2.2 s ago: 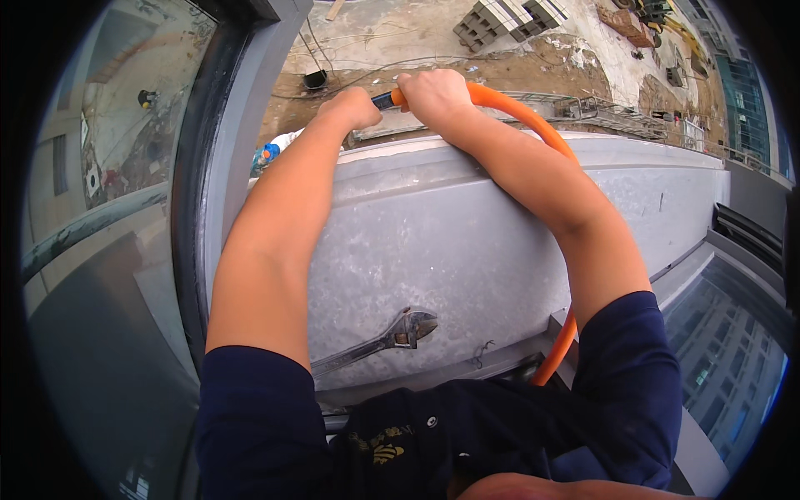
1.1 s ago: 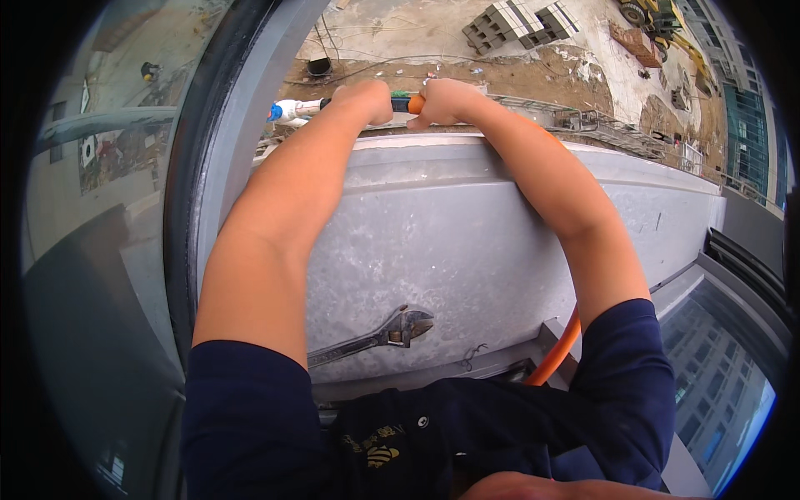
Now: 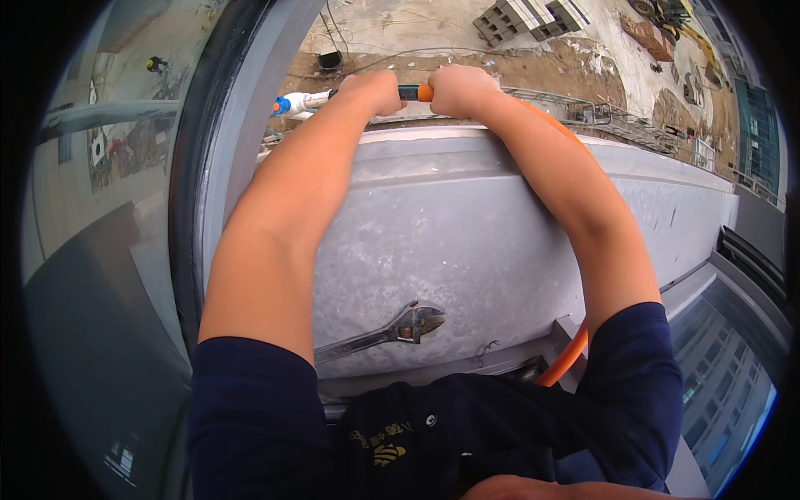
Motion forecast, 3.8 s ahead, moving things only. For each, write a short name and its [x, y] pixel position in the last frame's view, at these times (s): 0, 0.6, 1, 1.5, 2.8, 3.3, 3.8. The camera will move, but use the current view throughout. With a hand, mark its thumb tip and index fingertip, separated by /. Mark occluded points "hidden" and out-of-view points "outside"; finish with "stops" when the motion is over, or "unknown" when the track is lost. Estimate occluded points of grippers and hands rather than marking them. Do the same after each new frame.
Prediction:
orange hose: [544, 116] [545, 115] [562, 354] [546, 117] [578, 148] [541, 119] [561, 363]
black and white pipe with blue valve: [330, 95] [324, 104] [320, 105] [307, 117] [329, 93] stops
left hand: [400, 109]/[384, 102] [395, 110]/[384, 103] [394, 114]/[382, 104] [393, 111]/[384, 105] [381, 106]/[379, 100] [393, 114]/[384, 104] [386, 115]/[381, 106]
right hand: [445, 107]/[444, 103] [435, 112]/[440, 104] [427, 121]/[438, 114] [435, 102]/[436, 96] [427, 100]/[448, 112] [423, 112]/[428, 103] [413, 132]/[425, 121]

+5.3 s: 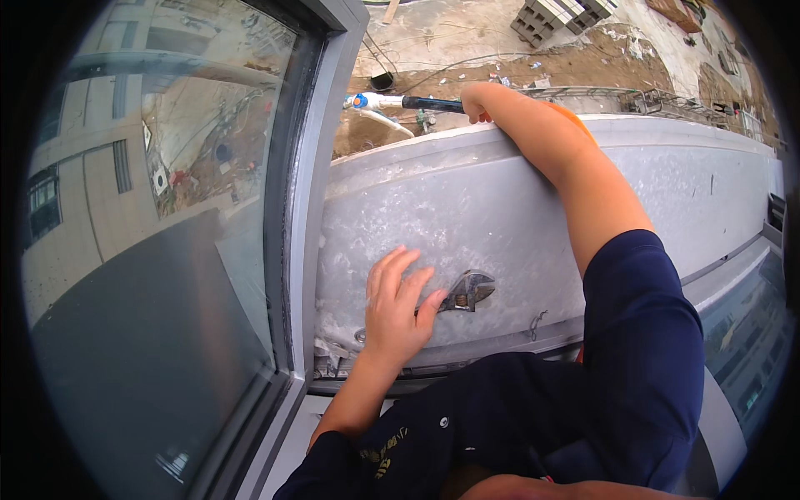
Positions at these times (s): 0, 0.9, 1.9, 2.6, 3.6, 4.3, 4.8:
metal adjustable wrench: [440, 304] [433, 302] [454, 348] [489, 452] [448, 465] [524, 463] [538, 469]
orange hose: [569, 116] [596, 431] stops
left hand: [442, 288]/[430, 266] [428, 313]/[418, 302] [465, 359]/[460, 353] [497, 455]/[492, 446] [458, 470]/[456, 461] [528, 469]/[516, 465] [542, 478]/[533, 473]
right hand: [481, 120]/[480, 120] [460, 99]/[466, 94] [465, 340]/[464, 315] [503, 475]/[496, 449] [447, 481]/[456, 467] [559, 471]/[546, 442] [562, 481]/[564, 453]

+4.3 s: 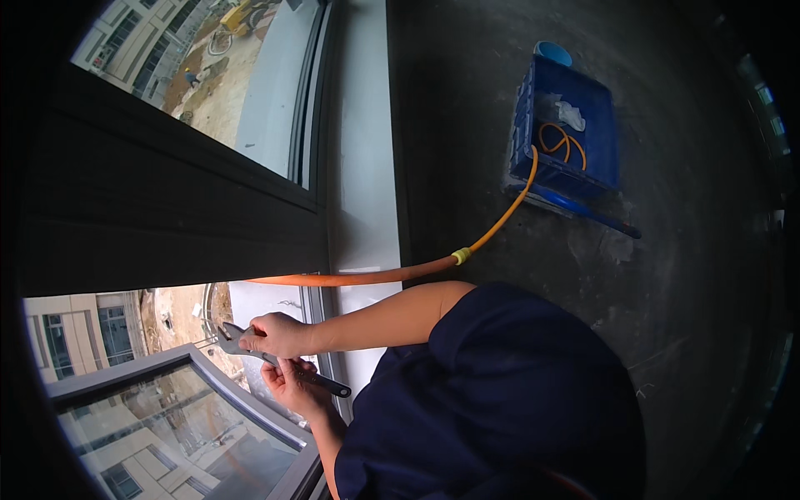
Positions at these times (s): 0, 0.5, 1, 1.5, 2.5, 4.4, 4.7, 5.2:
metal adjustable wrench: [272, 357] [277, 350] [270, 379] [260, 368] [268, 371] [273, 367] [266, 348] [238, 327]
left hand: [277, 356]/[278, 362] [279, 350]/[280, 354] [268, 379]/[272, 380] [255, 367]/[264, 371] [269, 370]/[278, 371] [271, 367]/[276, 363] [272, 347]/[267, 347] [278, 365]/[268, 368]
right hand: [240, 346]/[255, 343] [244, 346]/[253, 336] [235, 375]/[247, 364] [227, 362]/[238, 348] [243, 370]/[250, 360] [266, 370]/[273, 368] [259, 349]/[261, 350] [238, 326]/[243, 328]

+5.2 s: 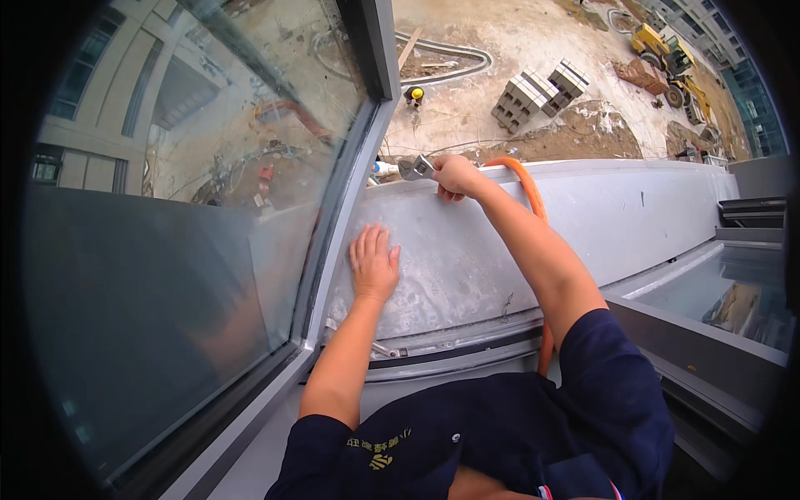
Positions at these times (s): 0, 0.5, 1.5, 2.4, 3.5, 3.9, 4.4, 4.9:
metal adjustable wrench: [438, 174] [396, 171] [391, 183] hidden hidden hidden [391, 175] hidden
right hand: [439, 175]/[435, 181] [408, 172]/[410, 177] [401, 180]/[404, 186] [398, 186]/[405, 190] [393, 169]/[396, 177] [386, 165]/[387, 170] [399, 166]/[399, 172] [392, 169]/[396, 175]

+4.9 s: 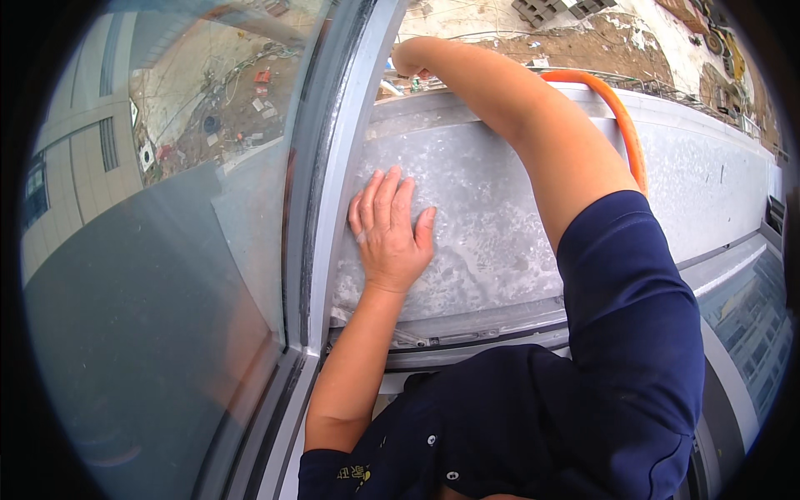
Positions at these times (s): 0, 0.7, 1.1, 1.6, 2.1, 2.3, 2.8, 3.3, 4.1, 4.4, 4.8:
metal adjustable wrench: hidden hidden hidden hidden hidden hidden [478, 66] [554, 197] [514, 185] stops
left hand: [427, 211]/[408, 180] [429, 210]/[412, 179] [435, 206]/[418, 175] [430, 210]/[411, 179] [431, 210]/[411, 179] [429, 211]/[410, 181] [425, 201]/[405, 176] [430, 193]/[409, 169] stops
right hand: [411, 65]/[417, 72] [417, 66]/[418, 74] [406, 57]/[405, 61] [399, 66]/[396, 70] [404, 64]/[403, 70] [407, 67]/[409, 75] [473, 67]/[497, 74] [536, 167]/[529, 163] [501, 173]/[507, 200] [496, 177]/[505, 201] [491, 176]/[502, 201]

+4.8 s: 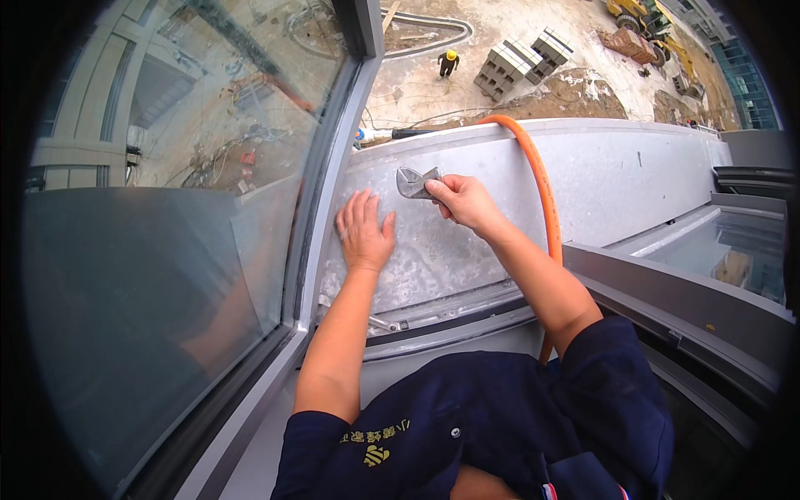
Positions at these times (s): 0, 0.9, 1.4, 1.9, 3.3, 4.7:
metal adjustable wrench: [440, 191] [435, 193] [435, 194] [434, 196] [415, 112] hidden
right hand: [426, 187]/[437, 205] [418, 183]/[431, 208] [420, 184]/[433, 210] [420, 187]/[434, 214] [387, 130]/[388, 127] [375, 139]/[374, 145]

